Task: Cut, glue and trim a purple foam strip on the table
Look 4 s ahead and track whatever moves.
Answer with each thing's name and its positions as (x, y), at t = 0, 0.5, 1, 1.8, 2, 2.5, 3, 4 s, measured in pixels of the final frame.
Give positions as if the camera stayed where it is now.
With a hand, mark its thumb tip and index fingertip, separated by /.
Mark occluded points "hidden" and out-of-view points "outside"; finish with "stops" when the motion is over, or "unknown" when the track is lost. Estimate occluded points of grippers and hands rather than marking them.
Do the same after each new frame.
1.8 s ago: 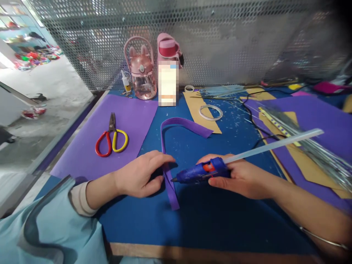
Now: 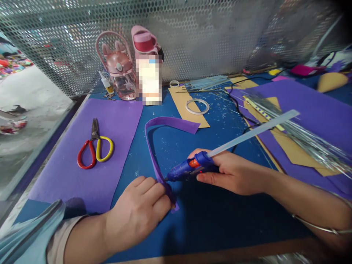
purple foam strip: (148, 141) (147, 142) (149, 141) (146, 146) (146, 147) (153, 147) (152, 142) (115, 166)
blue hot glue gun: (194, 166) (197, 161) (197, 156) (228, 103) (210, 114) (210, 120) stops
left hand: (172, 204)/(164, 206) (172, 207)/(170, 199) (172, 205)/(173, 192) unknown
right hand: (197, 176)/(189, 173) (201, 172)/(192, 171) (200, 164)/(198, 168) (225, 117)/(217, 123) (215, 121)/(210, 109) (184, 168)/(195, 175) (170, 193)/(185, 191) (178, 181)/(176, 185)

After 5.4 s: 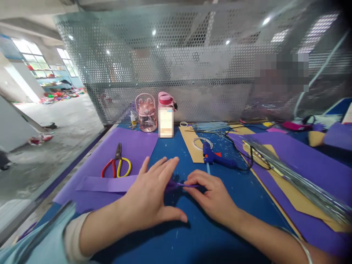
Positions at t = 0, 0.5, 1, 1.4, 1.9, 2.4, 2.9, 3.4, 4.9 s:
purple foam strip: (124, 185) (134, 191) (134, 191) (136, 192) (135, 192) (136, 192) (137, 194) stops
left hand: (178, 217)/(173, 160) (172, 194)/(173, 167) (172, 196)/(175, 169) (174, 197)/(177, 168) (173, 195)/(174, 166) (174, 197)/(176, 168) (175, 200)/(177, 169) stops
right hand: (186, 185)/(187, 190) (186, 196)/(184, 190) (182, 200)/(183, 192) (183, 200)/(184, 197) (188, 205)/(189, 186) (195, 191)/(188, 190) (203, 176)/(199, 185) unknown

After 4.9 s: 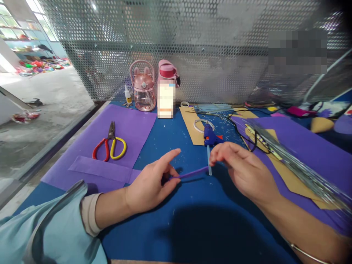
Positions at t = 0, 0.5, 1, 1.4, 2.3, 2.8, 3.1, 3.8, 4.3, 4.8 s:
purple foam strip: (132, 176) (132, 177) (130, 173) (133, 173) (172, 165) (165, 185) (174, 186) (170, 172) (168, 167) (166, 158)
blue hot glue gun: (213, 138) (213, 138) (213, 138) (213, 138) (213, 138) (213, 138) (213, 138) (212, 138) (214, 139) (207, 155)
coil of silver wire: (203, 125) (203, 125) (203, 125) (203, 125) (203, 125) (203, 125) (203, 125) (203, 125) (200, 136) (200, 136)
left hand: (176, 180)/(180, 151) (176, 180)/(181, 153) (182, 186)/(180, 169) (183, 183)/(182, 182) (142, 139)/(152, 134) (135, 126)/(140, 123) (139, 133)/(149, 125) (153, 159)/(162, 149) (155, 156)/(162, 153) (165, 168)/(171, 171)
right hand: (218, 150)/(216, 163) (223, 154)/(221, 144) (195, 177)/(191, 181) (187, 183)/(185, 187) (198, 181)/(186, 160) (200, 219)/(215, 237) (185, 205)/(204, 219) (217, 145)/(214, 128) (212, 146)/(213, 136) (213, 158)/(207, 160)

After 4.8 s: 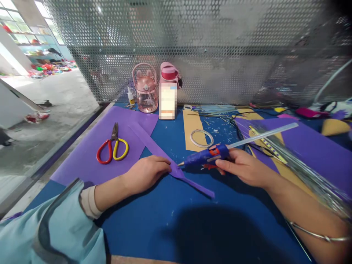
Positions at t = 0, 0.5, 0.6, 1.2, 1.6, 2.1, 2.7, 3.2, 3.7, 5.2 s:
purple foam strip: (167, 159) (168, 162) (168, 165) (168, 176) (170, 177) (168, 173) (165, 167) (162, 155) (158, 152) (165, 169)
blue hot glue gun: (206, 158) (202, 166) (204, 167) (200, 177) (201, 174) (196, 168) (201, 170) (223, 137) (210, 141) (210, 141)
left hand: (165, 169)/(171, 172) (167, 169)/(174, 171) (165, 168)/(173, 172) (174, 190)/(170, 177) (176, 192)/(170, 172) (175, 190)/(171, 169) (174, 190)/(169, 167) (174, 190)/(170, 164) (175, 181)/(165, 165) (174, 173)/(175, 173)
right hand: (212, 160)/(206, 162) (206, 168)/(198, 167) (208, 169)/(199, 168) (205, 179)/(202, 183) (205, 176)/(202, 177) (200, 171)/(199, 174) (205, 171)/(206, 176) (226, 143)/(219, 129) (202, 159)/(198, 149) (196, 170)/(193, 174)

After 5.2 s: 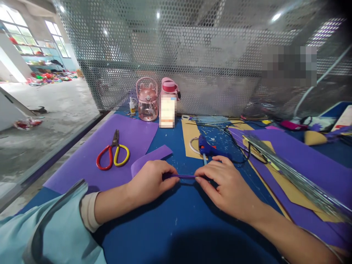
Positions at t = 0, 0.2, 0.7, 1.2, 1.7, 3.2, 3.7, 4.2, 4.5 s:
purple foam strip: (168, 175) (168, 175) (164, 169) (162, 168) (162, 169) (163, 167) (164, 161) (164, 142) (166, 152)
left hand: (178, 179)/(178, 178) (177, 178)/(177, 180) (180, 184)/(181, 186) (176, 181)/(176, 180) (179, 183)/(179, 184) unknown
right hand: (199, 175)/(196, 180) (197, 179)/(194, 180) (189, 181)/(189, 185) (189, 181)/(189, 183) (189, 180)/(191, 184) (193, 177)/(193, 183) (194, 177)/(191, 186) (191, 165)/(194, 183) (182, 178)/(197, 197)

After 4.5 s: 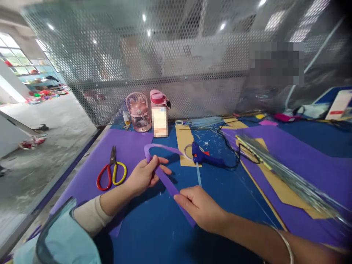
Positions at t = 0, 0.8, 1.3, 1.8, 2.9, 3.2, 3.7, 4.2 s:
purple foam strip: (158, 170) (165, 190) (164, 190) (162, 191) (160, 204) (161, 203) (162, 197) (163, 197)
blue hot glue gun: (203, 156) (203, 156) (201, 155) (212, 147) (189, 176) (185, 183) (185, 183) (184, 179)
coil of silver wire: (191, 152) (191, 152) (191, 152) (189, 150) (188, 160) stops
left hand: (162, 157)/(168, 163) (153, 185)/(167, 178) (158, 188)/(165, 189) (156, 184)/(165, 183) (177, 258)/(174, 254) (176, 255)/(176, 254) (168, 229)/(168, 216) (165, 216)/(163, 211)
right hand: (174, 195)/(189, 212) (189, 187)/(201, 202) (204, 161)/(201, 151) (205, 150)/(202, 154) (192, 179)/(190, 185) (189, 187)/(187, 194) (189, 187)/(187, 193) (187, 184)/(180, 185)

